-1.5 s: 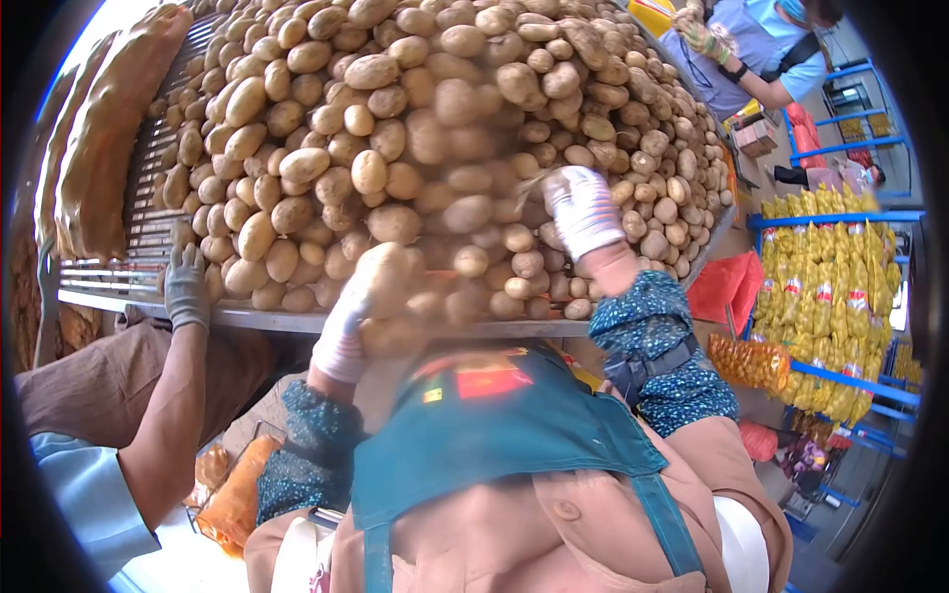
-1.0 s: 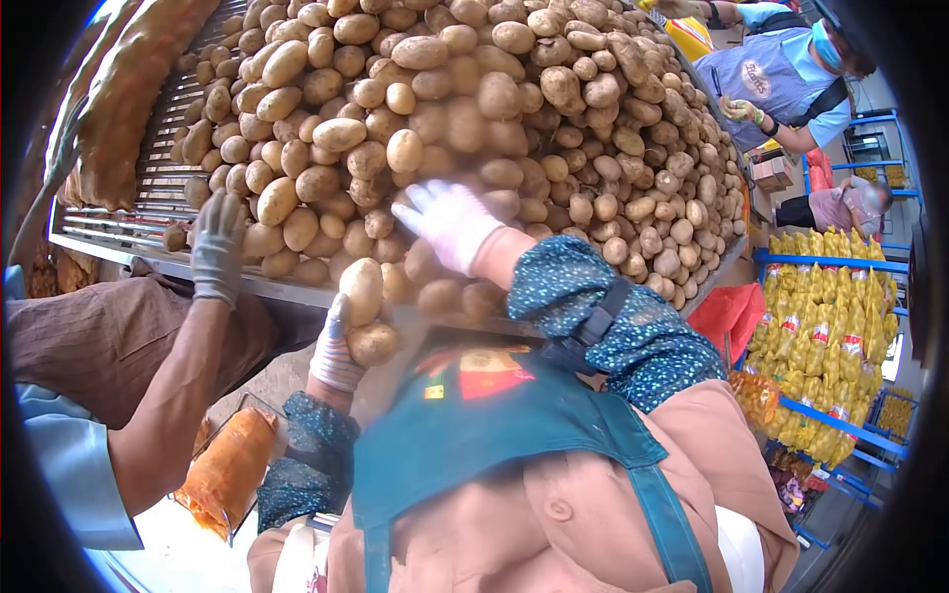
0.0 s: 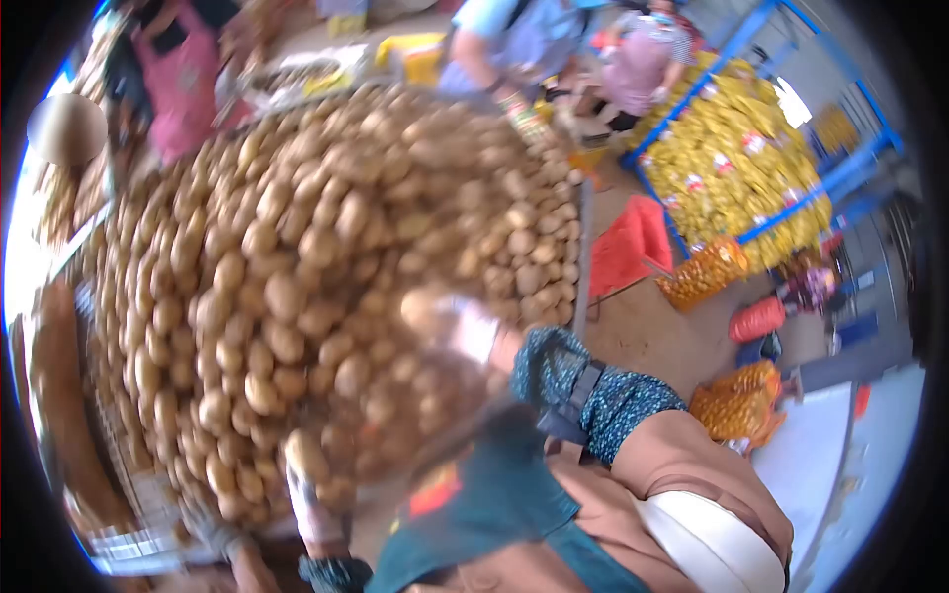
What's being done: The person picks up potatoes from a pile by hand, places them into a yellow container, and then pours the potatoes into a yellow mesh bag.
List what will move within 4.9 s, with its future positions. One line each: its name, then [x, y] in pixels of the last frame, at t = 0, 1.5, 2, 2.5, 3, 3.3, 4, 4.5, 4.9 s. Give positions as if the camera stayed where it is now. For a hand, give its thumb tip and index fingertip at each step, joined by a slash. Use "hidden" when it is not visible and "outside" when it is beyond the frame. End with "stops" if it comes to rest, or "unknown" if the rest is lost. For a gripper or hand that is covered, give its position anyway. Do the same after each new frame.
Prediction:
handful of large potatoes: [316, 470] hidden [293, 466] [318, 507] [322, 475] [329, 460] [318, 444] [318, 455] [337, 412]
pair of potatoes: hidden hidden hidden hidden hidden hidden [398, 322] [345, 318] [430, 322]
left hand: [303, 472]/[301, 446] [356, 380]/[340, 372] [278, 464]/[281, 438] [286, 514]/[303, 475] [273, 489]/[304, 445] [287, 479]/[315, 447] [270, 450]/[304, 412] [273, 465]/[305, 430] [279, 413]/[325, 378]
right hand: [437, 304]/[417, 303] [558, 179]/[568, 176] [394, 363]/[375, 353] [336, 452]/[305, 438] [299, 359]/[272, 341] [289, 348]/[262, 330] [372, 299]/[364, 288] [317, 325]/[322, 304] [439, 284]/[396, 318]

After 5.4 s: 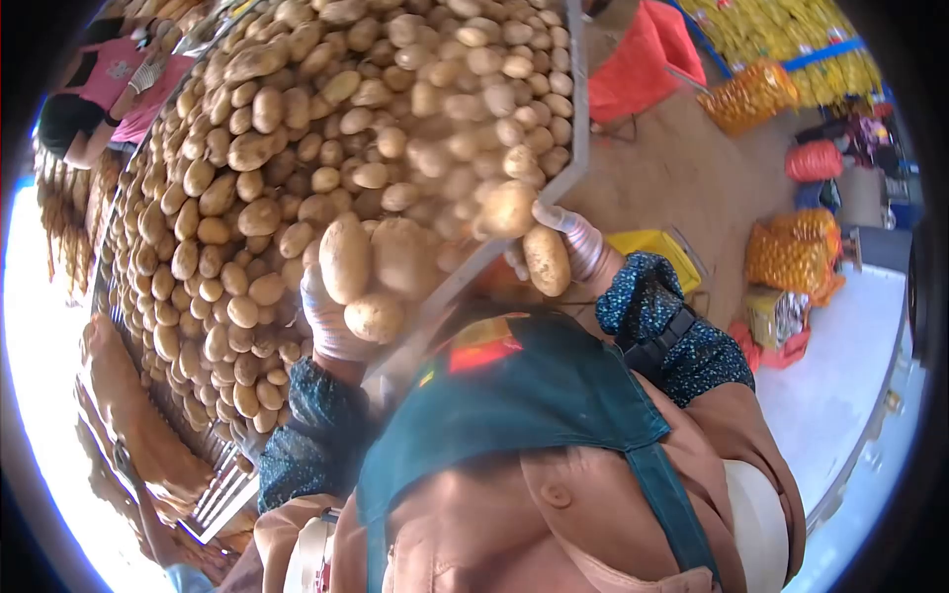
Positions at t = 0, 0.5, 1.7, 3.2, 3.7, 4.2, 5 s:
handful of large potatoes: [374, 274] [596, 271] hidden hidden hidden hidden hidden
pair of potatoes: [528, 236] [653, 330] hidden hidden hidden hidden hidden
left hand: [297, 259]/[372, 218] [586, 227]/[597, 234] [501, 283]/[501, 273] [404, 331]/[383, 313] [366, 320]/[352, 289] [381, 312]/[347, 284] [405, 312]/[372, 295]
right hand: [542, 200]/[495, 221] [674, 309]/[648, 311] [639, 304]/[648, 278] [638, 282]/[639, 277] [647, 287]/[651, 284] [648, 295]/[650, 293] [651, 294]/[652, 293]

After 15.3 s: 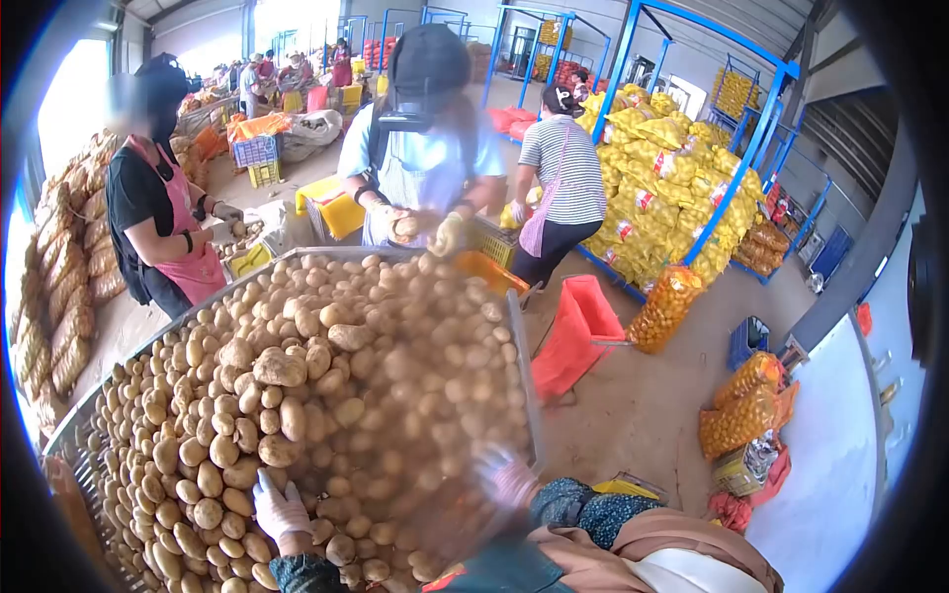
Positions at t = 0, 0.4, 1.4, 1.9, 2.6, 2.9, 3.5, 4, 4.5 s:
round blemished potato: hidden [319, 549] [346, 534] [351, 530] [376, 526] [391, 527] [489, 519] [516, 520] [506, 517]
left hand: [287, 487]/[257, 469] [292, 522]/[310, 503] [318, 512]/[340, 504] [325, 510]/[344, 502] [349, 507]/[366, 508] [369, 508]/[389, 512] [450, 497]/[472, 503] [499, 513]/[515, 510] [484, 507]/[505, 507]
right hand: [486, 482]/[480, 467] [463, 487]/[458, 465] [375, 511]/[359, 497] [383, 528]/[368, 505] [437, 503]/[442, 495] [445, 510]/[432, 482] [528, 528]/[520, 511] [524, 543]/[507, 516] [514, 541]/[498, 508]

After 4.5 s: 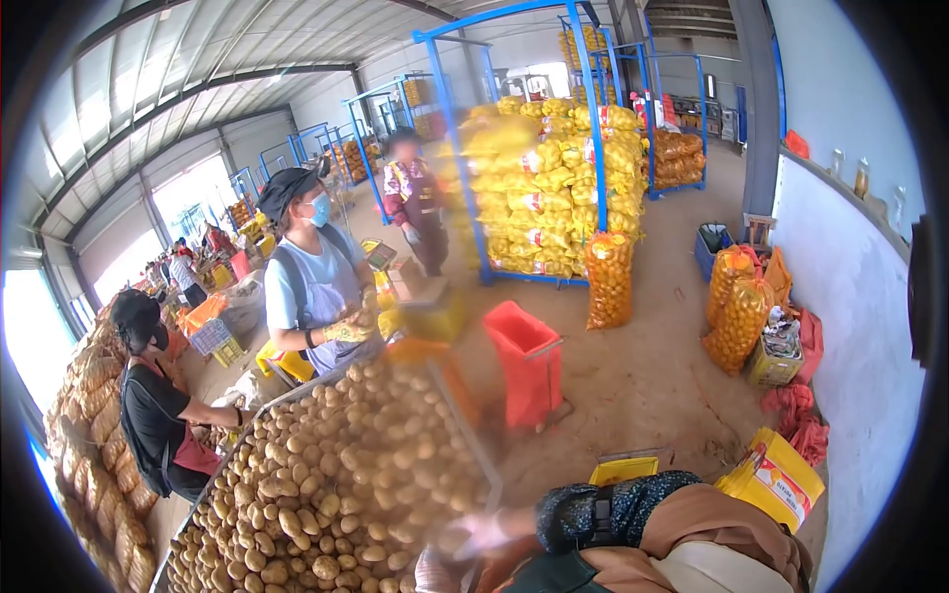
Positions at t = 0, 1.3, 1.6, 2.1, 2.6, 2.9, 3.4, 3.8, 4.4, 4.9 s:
round blemished potato: [451, 540] [450, 533] [479, 502] [584, 492] [605, 488] [622, 489] hidden hidden hidden hidden
left hand: [429, 537]/[453, 533] [446, 550]/[440, 545] [416, 555]/[400, 546] [419, 571]/[391, 554] [416, 564]/[395, 549] [418, 564]/[398, 549] [418, 565]/[398, 548] [419, 565]/[397, 551] [450, 584]/[427, 569] [539, 577]/[523, 566]
right hand: [456, 557]/[442, 535] [443, 550]/[430, 531] [475, 518]/[468, 498] [576, 498]/[582, 487] [598, 489]/[608, 483] [612, 488]/[626, 487] [653, 470]/[657, 475] [626, 541]/[630, 537] [654, 550]/[653, 549] [752, 536]/[755, 532]

